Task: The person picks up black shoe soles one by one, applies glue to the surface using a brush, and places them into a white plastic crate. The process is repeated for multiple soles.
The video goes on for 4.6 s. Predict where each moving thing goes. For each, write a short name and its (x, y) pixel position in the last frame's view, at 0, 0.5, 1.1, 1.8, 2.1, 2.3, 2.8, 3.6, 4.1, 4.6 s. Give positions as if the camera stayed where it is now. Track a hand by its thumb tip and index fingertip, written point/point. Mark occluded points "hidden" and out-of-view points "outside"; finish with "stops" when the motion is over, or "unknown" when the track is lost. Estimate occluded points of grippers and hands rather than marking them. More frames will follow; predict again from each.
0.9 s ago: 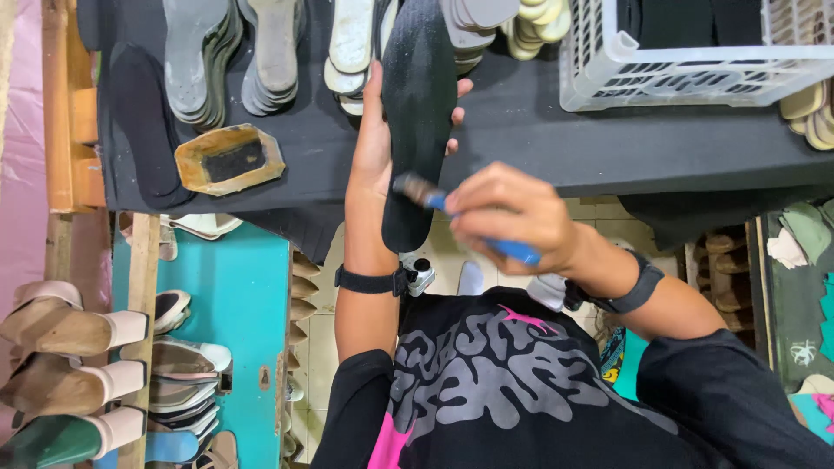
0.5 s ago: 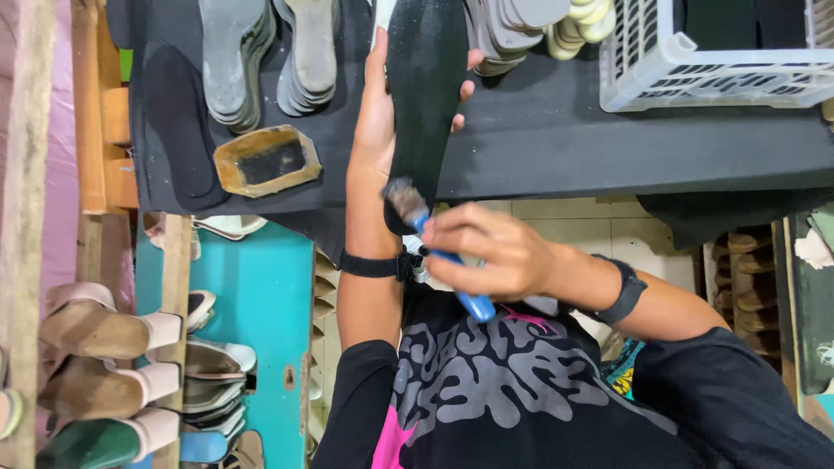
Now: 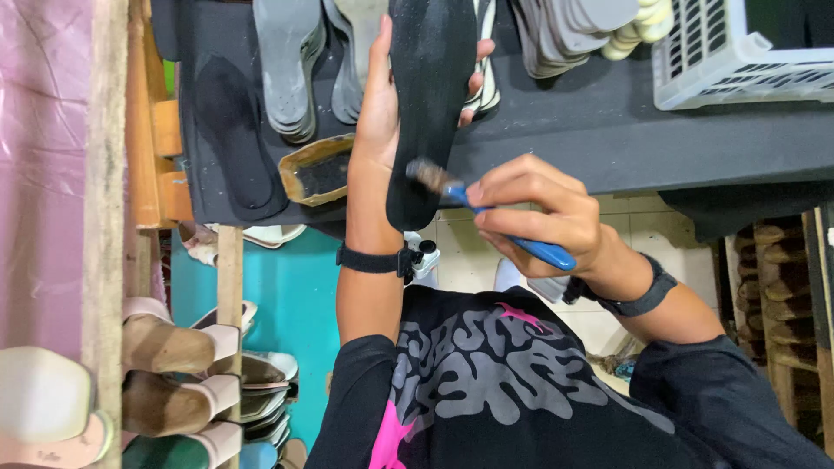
black shoe sole: (429, 91) (355, 101) (353, 125) (374, 173) (379, 181) (385, 187) (379, 187) (379, 186) (418, 164) (390, 197)
blue-handled glue brush: (490, 212) (362, 235) (327, 217) (347, 195) (386, 202) (419, 142) (379, 215) (356, 274) (445, 282) (551, 278)
left hand: (376, 21)/(462, 20) (295, 35)/(381, 29) (297, 80)/(383, 79) (334, 120)/(402, 117) (339, 128)/(409, 130) (346, 136)/(413, 139) (342, 137)/(410, 141) (333, 143)/(404, 140) (370, 116)/(444, 109) (333, 168)/(400, 141)
right hand: (473, 234)/(476, 225) (404, 260)/(399, 252) (381, 229)/(380, 221) (392, 226)/(387, 211) (412, 222)/(412, 213) (433, 162)/(436, 154) (413, 227)/(412, 220) (397, 272)/(394, 266) (457, 276)/(448, 269) (517, 252)/(514, 244)

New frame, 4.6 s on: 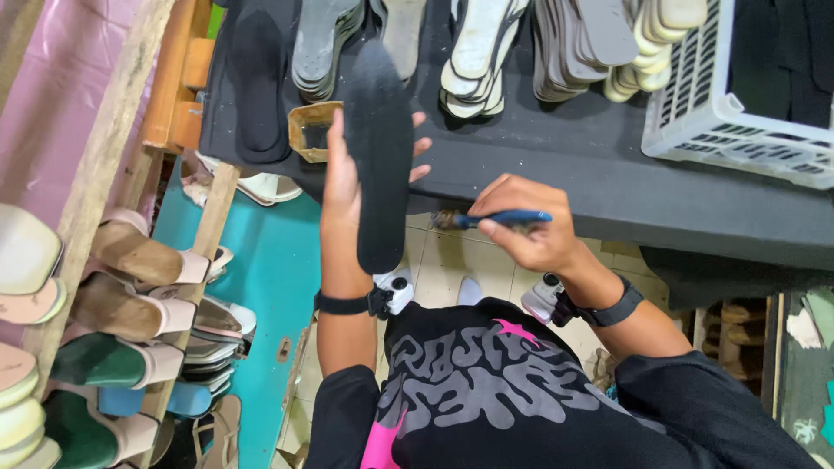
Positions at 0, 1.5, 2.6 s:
black shoe sole: (380, 156) (366, 130) outside
blue-handled glue brush: (491, 219) hidden (637, 168)
left hand: (335, 113)/(402, 107) (337, 75)/(401, 86) outside
right hand: (480, 223)/(479, 214) (428, 148)/(430, 120) outside

